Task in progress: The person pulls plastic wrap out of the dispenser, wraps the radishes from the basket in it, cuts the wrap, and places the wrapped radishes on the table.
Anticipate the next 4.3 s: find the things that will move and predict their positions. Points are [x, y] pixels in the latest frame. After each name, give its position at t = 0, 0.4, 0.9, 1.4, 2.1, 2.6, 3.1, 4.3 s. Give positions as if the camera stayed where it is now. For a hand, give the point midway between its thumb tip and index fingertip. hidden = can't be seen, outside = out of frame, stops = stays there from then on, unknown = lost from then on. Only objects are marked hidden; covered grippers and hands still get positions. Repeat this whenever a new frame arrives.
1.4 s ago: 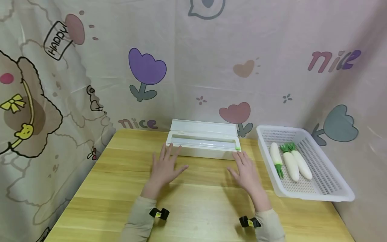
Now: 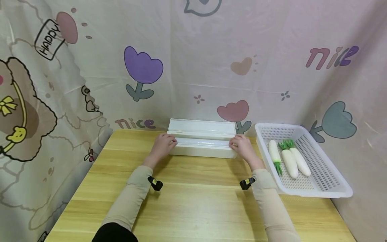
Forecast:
clear plastic wrap sheet: [203, 143] [203, 143] [203, 143] [203, 143] [203, 142] [203, 139] [204, 133] [204, 124]
left hand: [172, 143] [173, 141] [172, 141] [173, 141] [172, 140] [173, 134] [172, 125] [169, 104]
right hand: [227, 147] [228, 144] [226, 147] [226, 146] [226, 143] [227, 137] [230, 129] [238, 108]

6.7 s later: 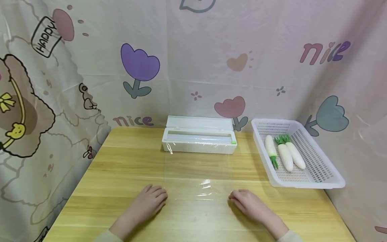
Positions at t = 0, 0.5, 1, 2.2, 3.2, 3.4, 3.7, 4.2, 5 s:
white radish with green leaves: [272, 149] [272, 149] [272, 149] [272, 149] [270, 146] [270, 146] [273, 144] [275, 135] [272, 130]
left hand: [162, 201] [162, 208] stops
right hand: [227, 202] [227, 203] [247, 182] [282, 126] unknown

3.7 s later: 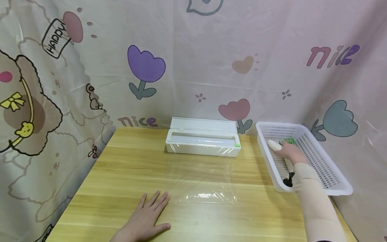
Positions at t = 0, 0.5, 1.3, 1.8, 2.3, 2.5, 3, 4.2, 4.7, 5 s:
white radish with green leaves: [278, 148] [281, 139] [278, 134] [250, 145] [217, 164] [208, 172] [202, 178] stops
right hand: [278, 148] [282, 141] [281, 137] [251, 147] [217, 166] [208, 173] [200, 180] [217, 183] [223, 207] [224, 207]

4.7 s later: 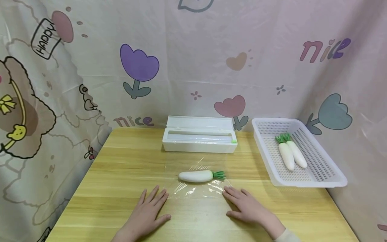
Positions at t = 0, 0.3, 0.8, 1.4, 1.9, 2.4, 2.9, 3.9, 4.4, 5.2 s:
clear plastic wrap sheet: [197, 170] [197, 170] [197, 169] [197, 169] [197, 165] [199, 162] [199, 161] [200, 161] stops
left hand: [165, 207] [164, 206] [164, 200] [163, 197] [164, 185] [167, 171] [166, 169] [184, 173] [186, 173] [187, 170]
right hand: [221, 204] [221, 204] [225, 197] [225, 193] [225, 185] [225, 172] [224, 168] [222, 169] [221, 162] [204, 171]

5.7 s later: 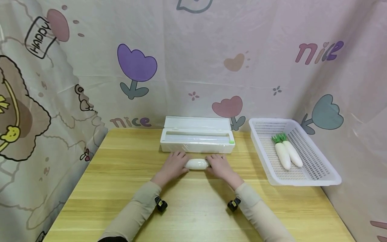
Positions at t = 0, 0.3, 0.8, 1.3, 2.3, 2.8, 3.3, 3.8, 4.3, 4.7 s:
white radish with green leaves: [198, 164] [197, 160] [197, 158] [198, 160] [204, 160] [209, 160] stops
clear plastic wrap sheet: [197, 156] [196, 153] [195, 152] [197, 153] [203, 153] [213, 153] stops
left hand: [186, 164] [185, 162] [185, 159] [184, 159] [188, 159] [202, 152] [221, 143] [227, 142] [229, 142] [226, 143]
right hand: [201, 166] [202, 162] [202, 161] [217, 152] [225, 141] stops

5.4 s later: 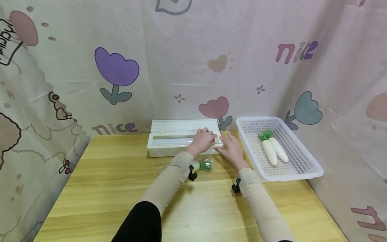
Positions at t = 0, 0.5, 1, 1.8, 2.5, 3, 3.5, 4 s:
clear plastic wrap sheet: [199, 159] [199, 159] [199, 159] [199, 159] [199, 159] [199, 159] [199, 159] [178, 160]
green sliding cutter tab: [213, 143] [207, 142] [194, 143] [168, 144] [152, 144] stops
left hand: [211, 143] [205, 144] [192, 144] [164, 146] [148, 147] [145, 145] [143, 146] [151, 153]
right hand: [213, 143] [214, 143] [214, 143] [214, 143] [213, 143] [214, 143] [215, 143] [210, 152]

